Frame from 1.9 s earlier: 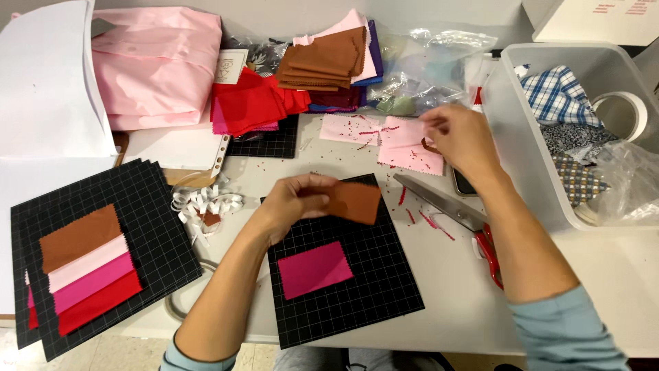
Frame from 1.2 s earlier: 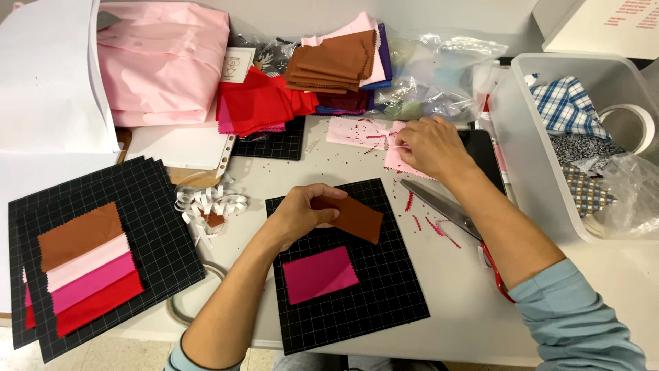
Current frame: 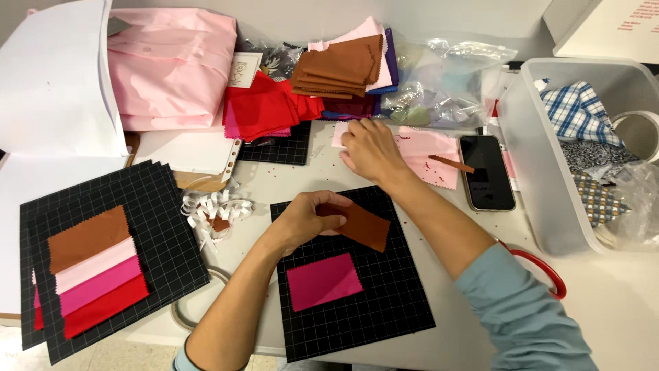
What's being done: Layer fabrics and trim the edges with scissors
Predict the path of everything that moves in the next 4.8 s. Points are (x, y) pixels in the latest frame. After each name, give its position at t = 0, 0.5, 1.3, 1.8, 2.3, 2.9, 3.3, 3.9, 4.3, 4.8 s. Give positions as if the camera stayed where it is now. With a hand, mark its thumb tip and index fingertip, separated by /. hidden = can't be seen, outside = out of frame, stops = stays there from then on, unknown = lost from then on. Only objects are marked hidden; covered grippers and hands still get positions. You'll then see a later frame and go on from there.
light pink fabric swatch: (345, 134) (370, 113) (438, 93) (469, 110) (239, 283) outside (215, 352) (221, 368) (222, 364) (211, 369)
left hand: (347, 222)/(352, 206) (348, 220)/(352, 204) (338, 199)/(339, 188) (330, 219)/(337, 200) (228, 321)/(255, 299) outside outside/(201, 359) outside outside/(212, 357) outside
right hand: (343, 154)/(348, 146) (379, 97)/(379, 99) (452, 74)/(450, 76) (498, 101)/(493, 94) outside outside (262, 330)/(265, 305) (249, 333)/(249, 334) (238, 352)/(241, 348) (223, 364)/(225, 357)

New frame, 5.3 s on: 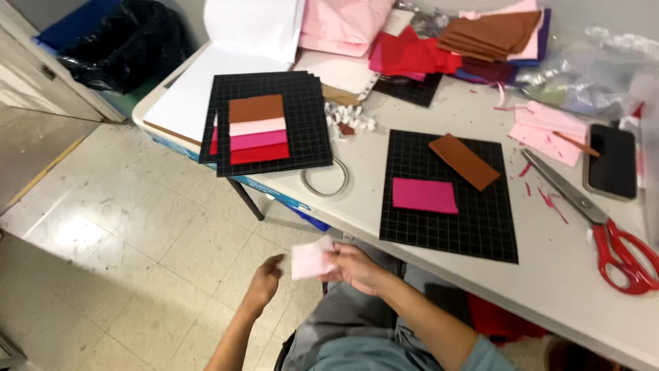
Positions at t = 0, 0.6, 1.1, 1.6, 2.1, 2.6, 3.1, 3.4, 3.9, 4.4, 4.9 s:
light pink fabric swatch: (313, 258) (450, 167) (446, 156) (441, 171) (520, 150) (560, 141) (498, 135) (478, 149) (471, 151) stops
left hand: (278, 273)/(286, 258) (427, 177)/(423, 161) (410, 157)/(404, 149) (407, 182)/(409, 165) (424, 191)/(430, 176) (450, 193)/(450, 177) (484, 130)/(474, 123) (458, 141)/(456, 127) (444, 141)/(450, 124) (467, 171)/(481, 146) (469, 178)/(477, 151)
right hand: (324, 252)/(319, 252) (474, 180)/(489, 155) (478, 168)/(478, 146) (468, 177)/(469, 154) (536, 164)/(541, 138) (577, 155)/(593, 129) (519, 144)/(532, 130) (501, 159)/(502, 150) (491, 161)/(492, 148) (484, 165)/(489, 152) (483, 165)/(492, 147)

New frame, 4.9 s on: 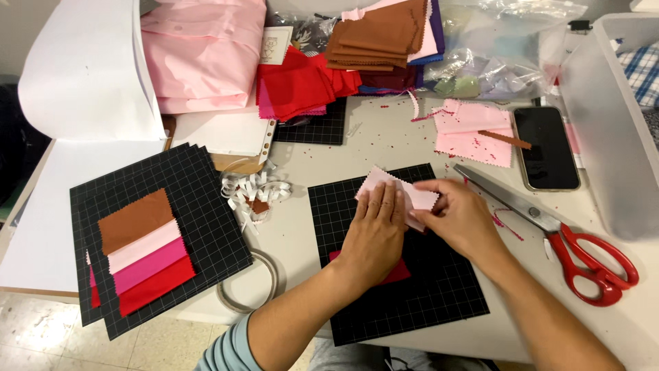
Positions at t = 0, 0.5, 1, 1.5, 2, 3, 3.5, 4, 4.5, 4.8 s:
brown fabric swatch: (429, 339) (429, 339) (469, 259) (499, 198) (435, 185) (477, 185) (492, 185) (491, 162) (423, 204) (447, 189)
light pink fabric swatch: (396, 197) (400, 199) (400, 196) (420, 170) (410, 172) (427, 165) (426, 165) (423, 159) (409, 184) (406, 190)
left hand: (404, 228)/(402, 193) (403, 228)/(401, 195) (399, 215)/(394, 191) (412, 173)/(381, 158) (403, 168)/(403, 160) (401, 186)/(370, 127) (404, 189)/(398, 145) (403, 187)/(389, 138) (381, 193)/(378, 160) (430, 231)/(415, 192)
right hand: (414, 213)/(417, 185) (420, 212)/(427, 203) (414, 212)/(424, 168) (436, 193)/(450, 155) (427, 189)/(453, 150) (452, 176)/(461, 153) (447, 181)/(466, 149) (454, 176)/(472, 158) (436, 193)/(444, 166) (432, 205)/(440, 175)

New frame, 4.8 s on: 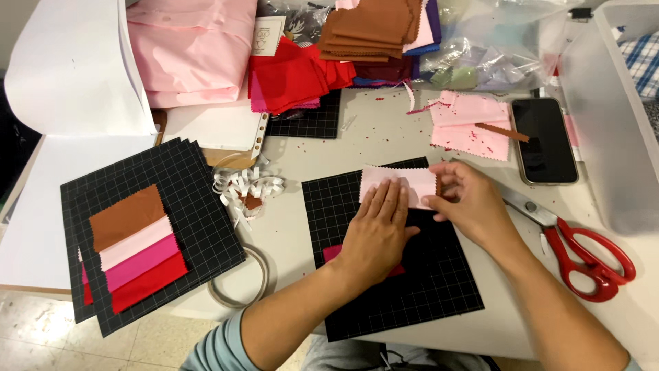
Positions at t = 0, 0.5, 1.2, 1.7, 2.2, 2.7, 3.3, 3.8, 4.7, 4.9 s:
brown fabric swatch: (438, 187) (421, 190) (421, 190) (421, 190) (421, 190) (380, 220) (378, 216) (407, 225) (432, 306) (433, 300)
light pink fabric swatch: (398, 187) (399, 191) (401, 196) (401, 195) (400, 186) (399, 186) (398, 179) (406, 187) (381, 258) (381, 256)
magenta fabric swatch with red backing: (360, 262) (360, 262) (360, 262) (360, 262) (360, 262) (360, 262) (370, 270) (375, 267) (322, 237) (329, 239)
left hand: (422, 228)/(407, 189) (427, 240)/(416, 196) (426, 242)/(417, 196) (425, 241)/(416, 196) (400, 219)/(405, 193) (373, 259)/(373, 224) (368, 282)/(375, 263) (361, 266)/(368, 260) (323, 249)/(329, 236) (331, 252)/(336, 237)
right hand: (425, 201)/(433, 171) (373, 170)/(357, 163) (369, 169)/(363, 169) (367, 168)/(363, 168) (425, 222)/(413, 204) (409, 210)/(397, 203) (402, 206)/(390, 201) (423, 212)/(419, 210) (377, 303)/(363, 297) (378, 309)/(363, 298)

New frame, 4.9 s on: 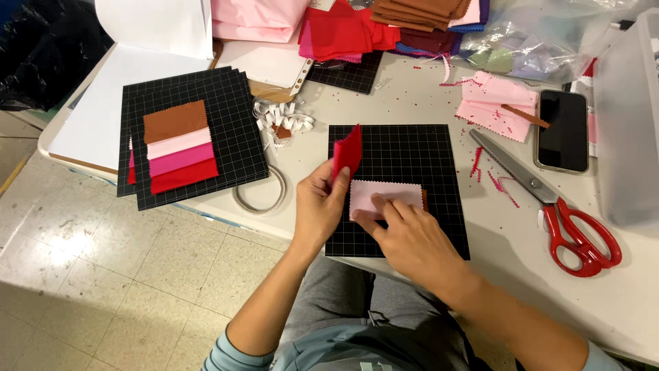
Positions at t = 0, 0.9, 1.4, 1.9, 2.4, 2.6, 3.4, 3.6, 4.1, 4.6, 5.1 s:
light pink fabric swatch: (386, 200) (358, 197) stops
magenta fabric swatch with red backing: (347, 153) (381, 198) stops
left hand: (345, 171)/(352, 161) (383, 210)/(398, 193) (391, 217)/(394, 191) (388, 221)/(388, 194) (386, 225)/(386, 196) (387, 226)/(386, 196) (386, 225)/(386, 196) (386, 225)/(386, 196) (385, 228)/(386, 197) (388, 232)/(397, 199) (394, 230)/(401, 213)
right hand: (375, 226)/(364, 218) (399, 193)/(410, 172) (403, 200)/(411, 173) (398, 206)/(409, 174) (395, 207)/(407, 173) (395, 206)/(407, 173) (393, 207)/(405, 173) (394, 206)/(406, 173) (395, 208)/(407, 172) (406, 212)/(414, 173) (406, 210)/(416, 173)

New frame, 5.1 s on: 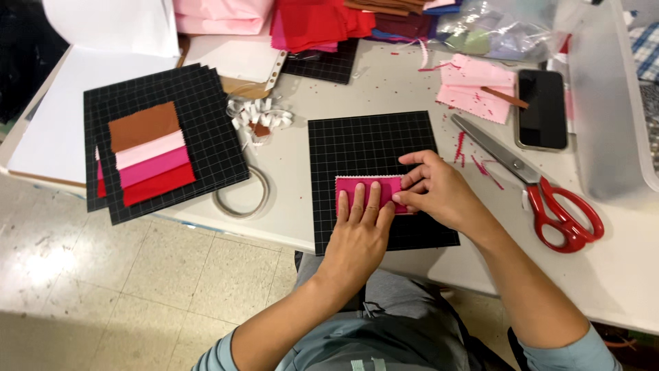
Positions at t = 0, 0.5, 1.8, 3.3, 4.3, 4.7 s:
brown fabric swatch: hidden (414, 194) (405, 189) (410, 187) (461, 170) (474, 100)
light pink fabric swatch: (369, 177) (369, 177) (402, 186) (406, 186) (447, 161) (456, 98)
magenta fabric swatch with red backing: (371, 196) (372, 195) (368, 195) (368, 196) (401, 172) (414, 93)
left hand: (384, 223)/(390, 204) (397, 238)/(404, 205) (395, 243)/(396, 213) (394, 244)/(397, 208) (414, 181)/(414, 164) (427, 103)/(428, 94)
right hand: (395, 201)/(402, 162) (436, 198)/(436, 174) (406, 203)/(417, 178) (398, 204)/(406, 168) (431, 178)/(450, 139) (552, 205)/(561, 196)

